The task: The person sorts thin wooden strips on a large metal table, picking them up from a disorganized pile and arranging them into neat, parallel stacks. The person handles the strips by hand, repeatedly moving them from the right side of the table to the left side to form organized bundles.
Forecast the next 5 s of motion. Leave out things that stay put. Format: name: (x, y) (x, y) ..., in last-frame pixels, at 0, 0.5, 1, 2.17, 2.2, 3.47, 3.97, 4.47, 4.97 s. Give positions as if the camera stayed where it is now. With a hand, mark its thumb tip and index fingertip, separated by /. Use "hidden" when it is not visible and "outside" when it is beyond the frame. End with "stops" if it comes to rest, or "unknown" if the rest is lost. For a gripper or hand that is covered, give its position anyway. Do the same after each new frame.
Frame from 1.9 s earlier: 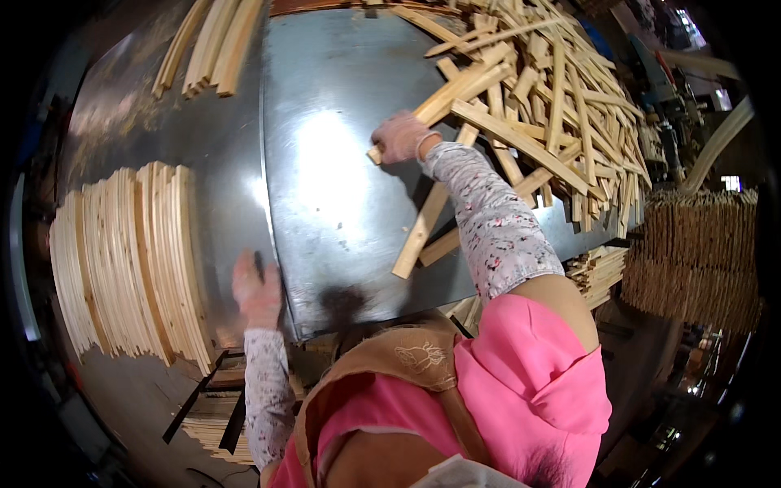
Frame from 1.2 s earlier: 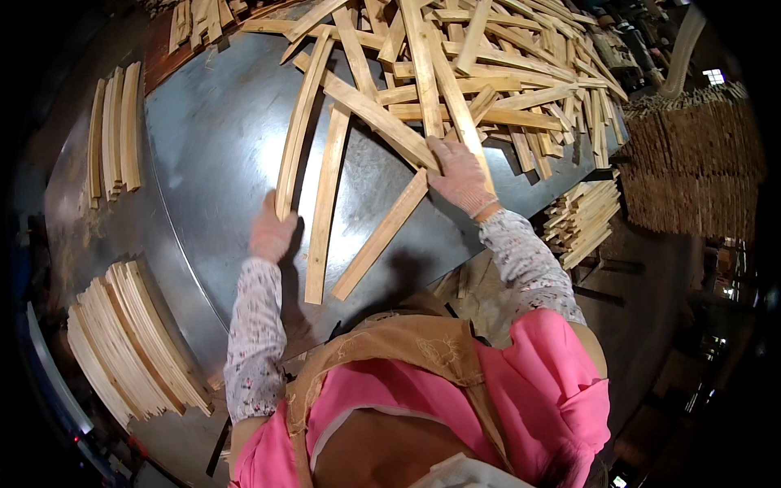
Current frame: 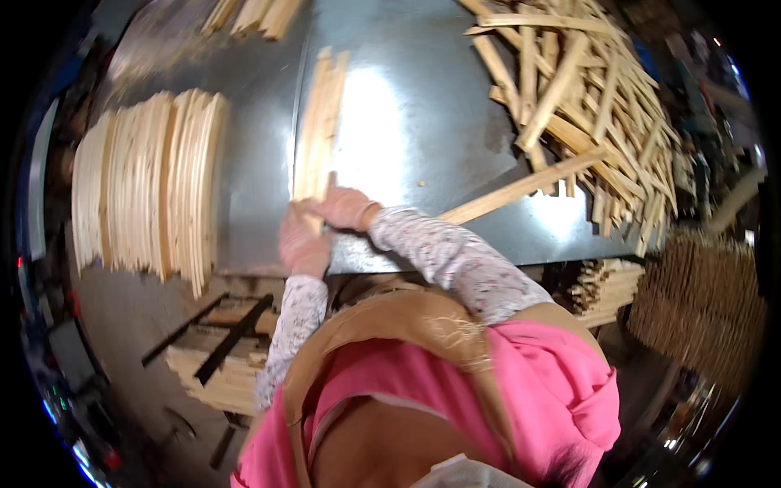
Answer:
pair of pale wooden strips: (311, 132) (207, 178) hidden hidden hidden hidden hidden hidden hidden
pale wooden strip: (320, 139) (213, 181) hidden hidden hidden hidden hidden hidden hidden
pale wooden strip: (328, 134) (221, 181) hidden hidden hidden hidden hidden hidden hidden
long tan wooden strip: (525, 185) (525, 185) (525, 185) (633, 202) (636, 207) hidden hidden hidden hidden
broad pale wooden strip: (552, 91) (567, 82) (467, 119) (352, 202) (352, 202) hidden hidden hidden hidden
long pale wooden strip: hidden hidden hidden hidden hidden (569, 106) (532, 167) (529, 163) (490, 160)
curved pale wooden strip: hidden hidden hidden hidden hidden hidden (645, 146) (628, 143) (624, 288)
left hand: (329, 229)/(294, 204) (242, 232)/(206, 220) (416, 172)/(408, 165) (479, 174)/(472, 146) (498, 176)/(493, 148) (536, 158)/(530, 156) (541, 166)/(535, 164) (538, 173)/(534, 174) (496, 166)/(491, 167)
right hand: (307, 204)/(324, 185) (521, 120)/(554, 115) (498, 213)/(496, 215) (604, 249)/(609, 240) (610, 252)/(614, 243) (565, 125)/(561, 122) (602, 188)/(617, 171) (629, 196)/(635, 188) (612, 289)/(608, 294)

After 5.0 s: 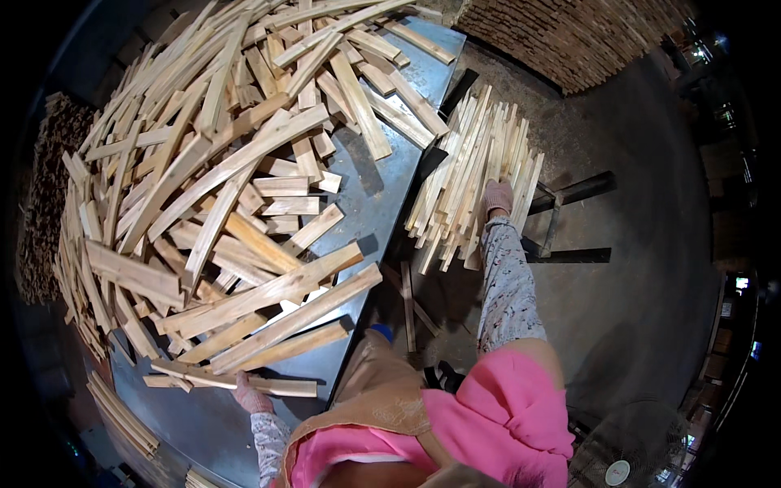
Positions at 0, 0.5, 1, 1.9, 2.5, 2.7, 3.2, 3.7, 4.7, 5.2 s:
long pale wooden strip: (232, 381) (241, 375) (219, 399) (225, 417) (229, 451) (247, 475) (246, 478) outside hidden hidden
golden wooden strip: (222, 339) (222, 339) (222, 339) (209, 377) (218, 429) (221, 453) (222, 457) (225, 473) hidden hidden
broad pale wooden strip: hidden (281, 280) (258, 274) (221, 351) (234, 404) (231, 425) (235, 436) (246, 453) hidden hidden
long tan wooden strip: hidden hidden hidden (248, 374) (248, 374) (248, 374) (248, 374) (248, 374) (272, 331) (218, 411)
left hand: (240, 371)/(242, 372) (248, 366)/(248, 366) (236, 399)/(235, 396) (230, 419)/(233, 407) (244, 464)/(253, 457) (246, 474)/(251, 465) (250, 482)/(250, 472) outside (256, 483)/(239, 484) (226, 414)/(231, 410)
right hand: (491, 176)/(498, 178) (418, 200)/(416, 184) (263, 316)/(245, 291) (222, 411)/(221, 389) (247, 457)/(246, 445) (240, 468)/(245, 464) (238, 475)/(235, 463) outside/(253, 486) (282, 327)/(270, 309) (251, 400)/(238, 383)

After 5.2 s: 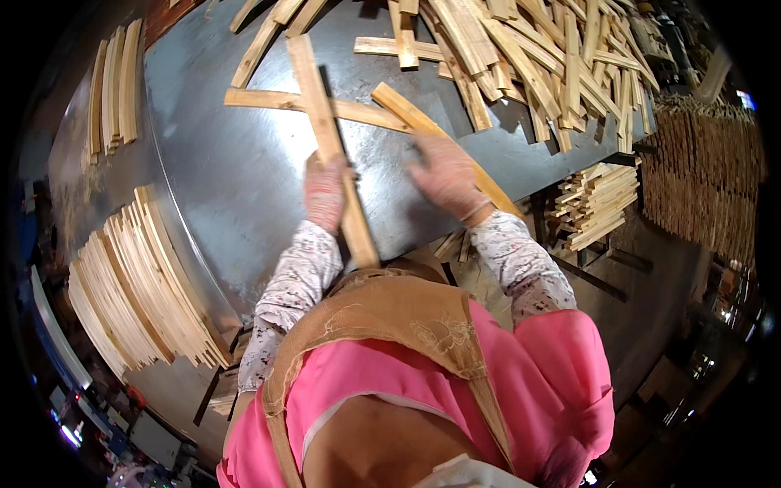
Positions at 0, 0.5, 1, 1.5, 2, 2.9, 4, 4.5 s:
long tan wooden strip: (331, 146) (187, 278) (187, 278) (187, 278) (187, 278) hidden hidden hidden
orange-brown wooden strip: (439, 140) (325, 145) (206, 251) (206, 249) (207, 217) (207, 209) (211, 184) (198, 196)
knotty wooden strip: (320, 106) (320, 106) (280, 131) (258, 199) (236, 153) hidden hidden hidden
knotty pale wooden strip: hidden hidden (242, 44) (242, 44) (242, 44) (275, 35) (206, 100) (215, 105)
pale wooden strip: hidden hidden outside outside outside outside (301, 10) (316, 68)
left hand: (337, 158)/(337, 160) (232, 260)/(210, 247) (232, 283)/(229, 279) (232, 281)/(231, 276) (232, 244)/(235, 235) (245, 246)/(245, 236) (240, 218)/(242, 210) (226, 218)/(228, 210)
right hand: (416, 164)/(422, 138) (337, 189)/(342, 161) (320, 151)/(318, 118) (317, 258)/(323, 256) (291, 185)/(284, 201) (252, 82)/(249, 79) (254, 59)/(226, 60) (247, 152)/(245, 116)

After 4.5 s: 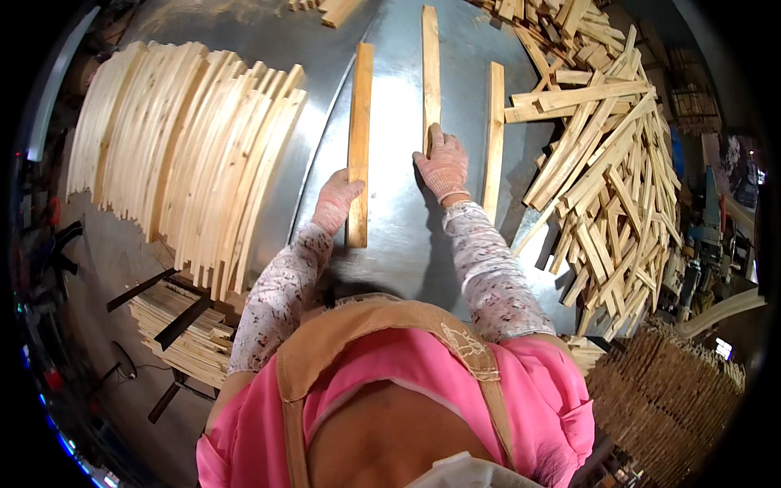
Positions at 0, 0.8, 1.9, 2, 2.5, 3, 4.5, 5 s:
orange-brown wooden strip: (360, 143) (277, 188) hidden hidden hidden hidden hidden hidden
knotty pale wooden strip: (431, 95) (429, 174) (569, 367) (570, 361) hidden hidden hidden hidden
pale wooden strip: (494, 140) (494, 140) (483, 160) (480, 163) (498, 191) (460, 129) (300, 153) hidden
pinkish wooden strip: hidden hidden hidden hidden hidden hidden (401, 137) (452, 205)
left hand: (364, 184)/(360, 175) (292, 231)/(279, 203) (484, 217)/(471, 184) (482, 219)/(470, 185) (494, 231)/(484, 217) (456, 190)/(450, 184) (382, 207)/(363, 184) (437, 229)/(412, 211)
right hand: (423, 156)/(444, 129) (443, 239)/(425, 230) (541, 359)/(549, 365) (549, 354)/(550, 357) (568, 352)/(571, 353) (492, 207)/(508, 187) (476, 240)/(498, 218) (459, 232)/(448, 234)

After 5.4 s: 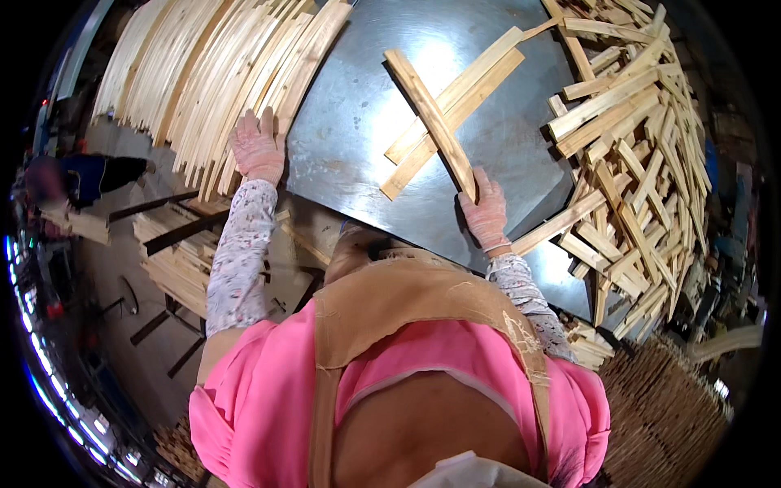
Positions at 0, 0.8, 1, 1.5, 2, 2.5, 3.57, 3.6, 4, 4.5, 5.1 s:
pinkish wooden strip: (297, 88) (296, 112) (296, 112) (296, 112) hidden hidden hidden hidden hidden hidden hidden
golden knotty wooden strip: (432, 122) (449, 133) (426, 123) (415, 116) (322, 79) (454, 70) (461, 73) (462, 73) (458, 70) (463, 66) (465, 67)
pair of pale wooden strips: (449, 107) (417, 82) (380, 91) (292, 108) (231, 84) outside outside outside outside outside outside
left hand: (281, 134)/(271, 114) (406, 154)/(397, 134) (392, 155)/(400, 141) (307, 165)/(293, 147) (262, 143)/(283, 131) outside outside outside outside outside outside
right hand: (459, 195)/(475, 170) (432, 145)/(429, 142) (415, 137)/(407, 126) (395, 142)/(403, 134) (279, 146)/(304, 115) (433, 91)/(433, 89) (436, 101)/(436, 96) (436, 102)/(436, 96) (434, 96)/(436, 90) (436, 100)/(436, 94) (437, 102)/(440, 95)

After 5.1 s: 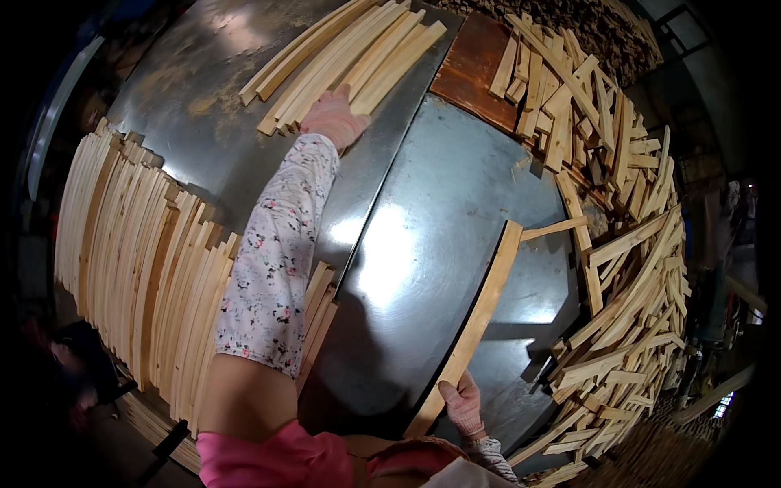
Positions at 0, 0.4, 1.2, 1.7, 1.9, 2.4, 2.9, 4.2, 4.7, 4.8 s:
golden knotty wooden strip: (473, 329) (483, 324) (477, 324) (464, 342) (409, 370) (310, 381) hidden hidden hidden hidden
pair of pale wooden strips: (384, 71) (333, 46) (273, 60) hidden hidden hidden hidden hidden hidden hidden
curved pale wooden strip: hidden (466, 360) (466, 360) (466, 360) (466, 360) (345, 373) (294, 412) (431, 381) (418, 359) (412, 374)
bundle of curved wooden strips: (330, 63) (295, 53) (239, 70) hidden hidden hidden hidden hidden hidden hidden
left hand: (359, 116)/(342, 91) (318, 81)/(308, 60) (289, 78)/(280, 74) (252, 416)/(237, 400) (285, 456)/(268, 446) (280, 442)/(277, 433) (288, 465)/(285, 454) (313, 448)/(307, 440) (282, 436)/(260, 421) (278, 434)/(256, 417)
right hand: (444, 384)/(445, 365) (441, 395)/(442, 385) (448, 389)/(450, 378) (447, 369)/(448, 355) (387, 403)/(398, 387) (378, 400)/(374, 370) (306, 421)/(323, 388) (451, 404)/(407, 395) (411, 391)/(431, 370) (369, 374)/(383, 349)

